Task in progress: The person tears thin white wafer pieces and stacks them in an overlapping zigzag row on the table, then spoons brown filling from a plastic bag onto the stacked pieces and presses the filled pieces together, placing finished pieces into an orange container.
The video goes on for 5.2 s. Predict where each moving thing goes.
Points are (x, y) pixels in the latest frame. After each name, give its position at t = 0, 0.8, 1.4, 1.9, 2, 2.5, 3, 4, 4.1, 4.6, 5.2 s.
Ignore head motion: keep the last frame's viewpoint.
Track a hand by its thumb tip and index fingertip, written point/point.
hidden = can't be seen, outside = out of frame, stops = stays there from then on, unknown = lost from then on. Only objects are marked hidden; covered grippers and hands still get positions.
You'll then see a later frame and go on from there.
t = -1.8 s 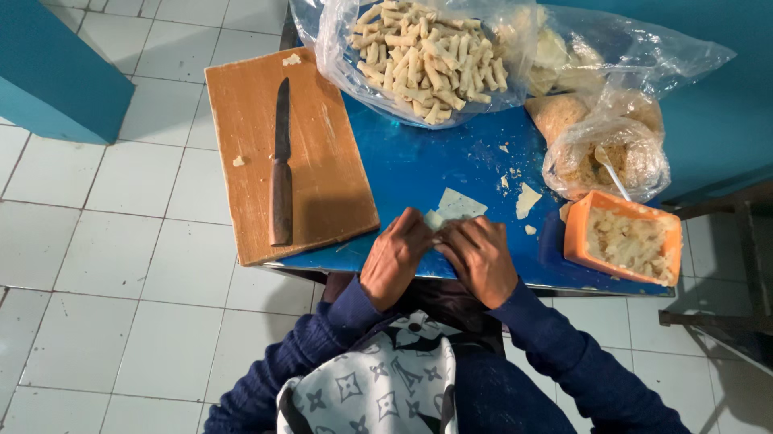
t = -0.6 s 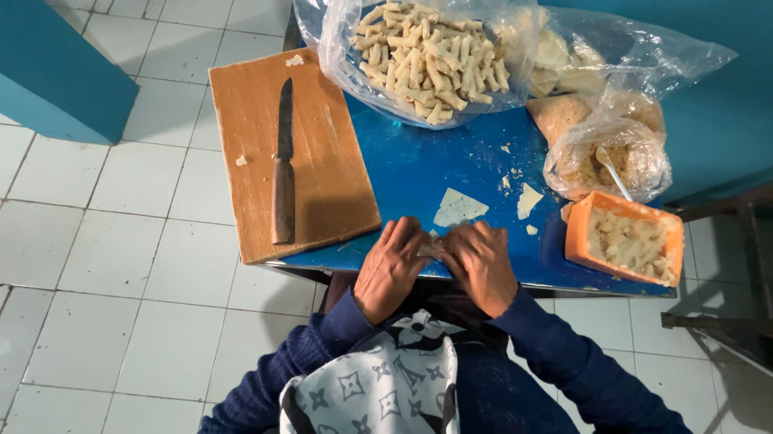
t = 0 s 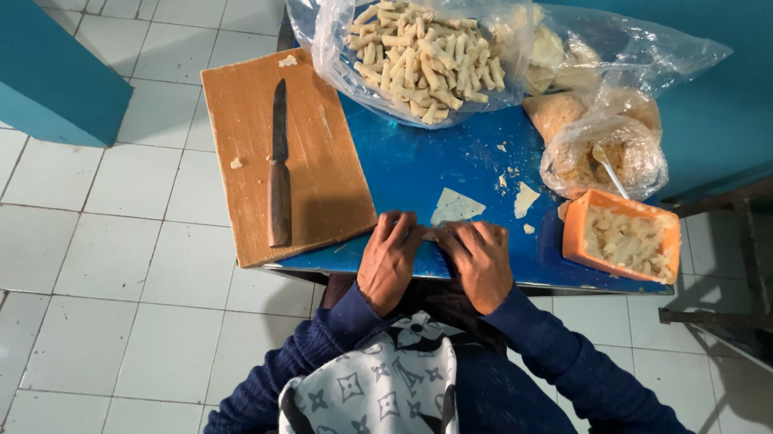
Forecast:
small rolled pastry wrapper: (430, 234) (444, 95) hidden hidden hidden hidden hidden hidden hidden hidden hidden
thin wrapper with brown filling: (455, 207) (455, 207) (446, 227) stops
white plastic spoon: (609, 170) (609, 170) (609, 170) (602, 163) (600, 163) (604, 169) (465, 225) (621, 183) stops
left hand: (417, 246)/(423, 227) (436, 223)/(426, 210) (425, 231)/(425, 213) (420, 230)/(425, 203) (415, 227)/(419, 204) (418, 231)/(412, 204) (422, 232)/(415, 204) (433, 246)/(435, 216) (433, 242)/(434, 215) (433, 239)/(436, 220) (433, 236)/(436, 224)
right hand: (450, 248)/(436, 229) (469, 109)/(471, 94) (518, 196)/(524, 201) (600, 170)/(610, 160) (604, 168)/(611, 160) (620, 176)/(619, 168) (483, 230)/(478, 222) (559, 202)/(551, 187) (488, 243)/(485, 226) (465, 240)/(466, 227) (455, 241)/(457, 218)

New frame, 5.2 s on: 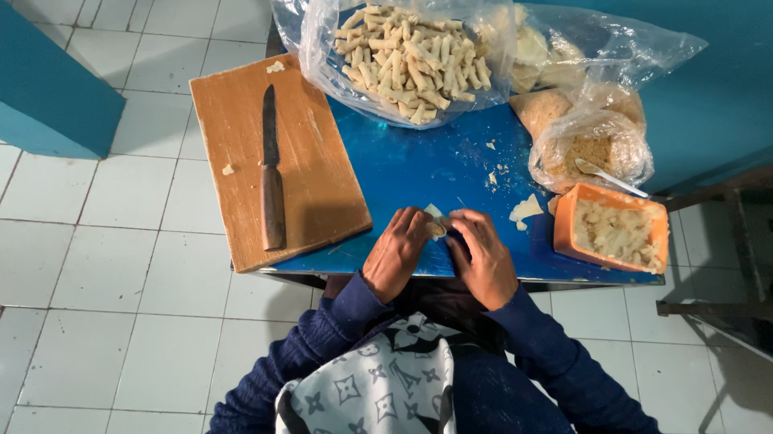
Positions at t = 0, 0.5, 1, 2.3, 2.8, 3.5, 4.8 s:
thin wrapper with brown filling: (436, 223) (433, 221) (435, 222) (434, 213) (430, 205) (436, 194) hidden
left hand: (428, 236)/(430, 224) (427, 238)/(434, 228) (429, 228)/(431, 224) (424, 219)/(428, 210) (417, 212)/(428, 195) (421, 210)/(421, 176) (442, 230)/(435, 225)
right hand: (450, 240)/(451, 218) (442, 228)/(440, 220) (439, 229)/(439, 222) (445, 219)/(444, 210) (441, 211)/(439, 202) (443, 196)/(444, 191) (649, 93)/(627, 93)

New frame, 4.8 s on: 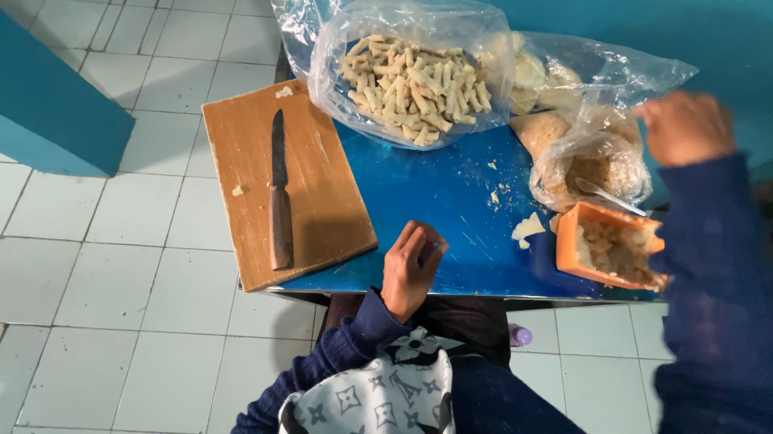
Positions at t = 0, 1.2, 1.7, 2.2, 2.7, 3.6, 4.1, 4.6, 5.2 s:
clear plastic bag of wrappers: (574, 78) (576, 76) (572, 72) (560, 70) (573, 83) (577, 90) (572, 78) (585, 74) (585, 74)
stack of pale wrappers: hidden hidden hidden hidden (595, 94) (475, 229) (441, 241) (447, 226) (433, 229)
left hand: (445, 247)/(438, 243) (438, 254)/(438, 245) (440, 255)/(439, 248) (439, 255)/(437, 245) (439, 252)/(437, 244) (439, 222)/(479, 226) (426, 236)/(434, 223) (422, 221)/(437, 203) (434, 230)/(421, 213)
right hand: (645, 112)/(624, 112) (534, 68)/(524, 45) (534, 72)/(519, 53) (486, 34)/(488, 13) (607, 77)/(599, 74) (502, 242)/(492, 227) (577, 98)/(561, 90) (486, 180)/(480, 175) (453, 222)/(450, 224)

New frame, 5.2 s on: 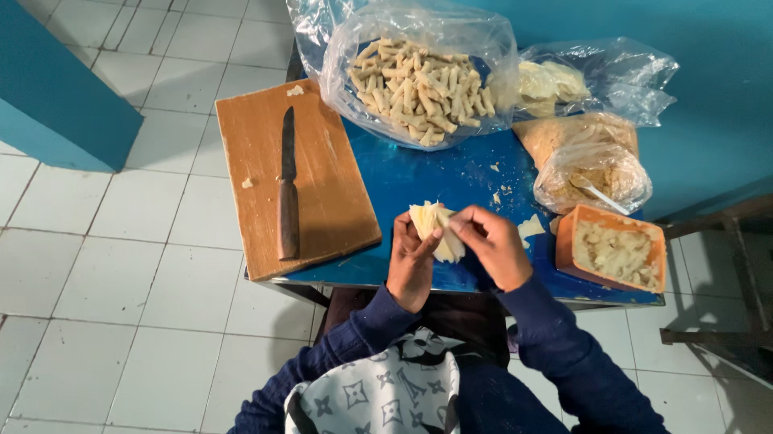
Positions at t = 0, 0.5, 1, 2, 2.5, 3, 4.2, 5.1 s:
stack of pale wrappers: (435, 231) (427, 242) (435, 231) (429, 247) (426, 246) (428, 238) (426, 231) (418, 237)
thin white wrapper piece: (443, 219) (479, 167) (454, 190) stops
thin white wrapper piece: hidden hidden hidden (482, 197) (459, 203) (456, 198) (456, 198) hidden
thin white wrapper piece: hidden hidden hidden hidden hidden (434, 224) (461, 205) hidden
left hand: (435, 232)/(423, 215) (414, 238)/(418, 225) (415, 234)/(429, 211) (425, 244)/(428, 228) (422, 241)/(422, 227) (429, 232)/(427, 221) (411, 229)/(420, 209) (388, 230)/(408, 214)
right hand: (455, 225)/(452, 227) (489, 183)/(488, 178) (437, 249)/(442, 234) (497, 185)/(493, 183) (464, 220)/(459, 214) (441, 237)/(451, 227) (436, 240)/(438, 230) (470, 220)/(464, 213)

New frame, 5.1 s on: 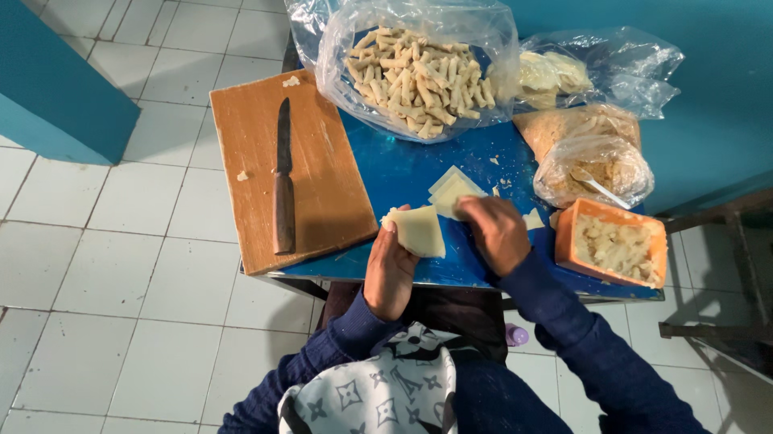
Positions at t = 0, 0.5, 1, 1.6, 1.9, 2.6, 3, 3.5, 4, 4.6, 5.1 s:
stack of pale wrappers: (417, 230) (426, 224) (433, 227) (426, 231) (415, 226) (424, 224) (429, 230) (427, 232) (407, 230) (429, 233) (414, 230)
thin white wrapper piece: hidden hidden (438, 214) (482, 192) (455, 208) (460, 203) hidden hidden hidden hidden hidden
thin white wrapper piece: hidden hidden hidden hidden hidden (429, 213) (443, 217) (464, 217) (456, 219) hidden hidden
thin white wrapper piece: hidden hidden hidden hidden hidden hidden hidden hidden hidden (435, 219) (458, 225)
left hand: (387, 223)/(407, 208) (399, 219)/(414, 198) (435, 224)/(434, 198) (415, 229)/(417, 203) (400, 231)/(397, 199) (418, 228)/(412, 194) (422, 226)/(422, 195) (426, 226)/(428, 203) (400, 225)/(402, 204) (429, 230)/(431, 209) (383, 225)/(401, 201)
right hand: (470, 214)/(463, 207) (457, 229)/(460, 214) (445, 230)/(450, 226) (494, 180)/(489, 179) (459, 225)/(457, 215) (429, 233)/(434, 224) (456, 220)/(449, 218) (482, 212)/(479, 207) (465, 242)/(458, 230) (445, 232)/(447, 227) (473, 242)/(465, 228)

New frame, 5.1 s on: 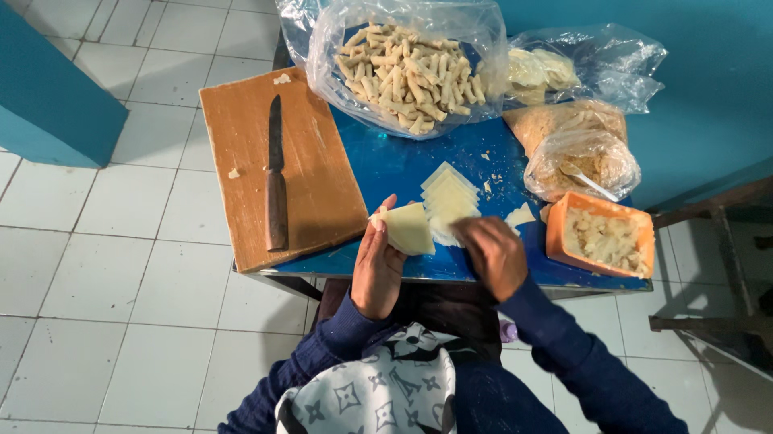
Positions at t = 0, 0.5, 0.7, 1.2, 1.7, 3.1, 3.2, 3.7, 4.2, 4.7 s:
stack of pale wrappers: (407, 228) (420, 221) (426, 218) (429, 231) (430, 231) (398, 224) (398, 223) (424, 225) (413, 228) (400, 217)
thin white wrapper piece: hidden hidden hidden (445, 220) (444, 218) (450, 232) (453, 233) (455, 238) (456, 242) hidden
thin white wrapper piece: hidden hidden hidden hidden hidden hidden hidden hidden (477, 216) (452, 243)
left hand: (376, 222)/(394, 199) (384, 212)/(407, 195) (402, 213)/(422, 197) (439, 229)/(432, 206) (436, 230)/(431, 205) (385, 220)/(392, 200) (374, 217)/(390, 196) (399, 216)/(422, 194) (385, 217)/(407, 198) (366, 211)/(386, 187)
right hand: (465, 238)/(458, 224) (457, 242)/(456, 222) (435, 236)/(437, 218) (459, 223)/(455, 223) (457, 231)/(448, 230) (467, 247)/(460, 238) (462, 258)/(452, 246) (434, 246)/(436, 222) (492, 209)/(487, 208) (463, 271)/(452, 253)

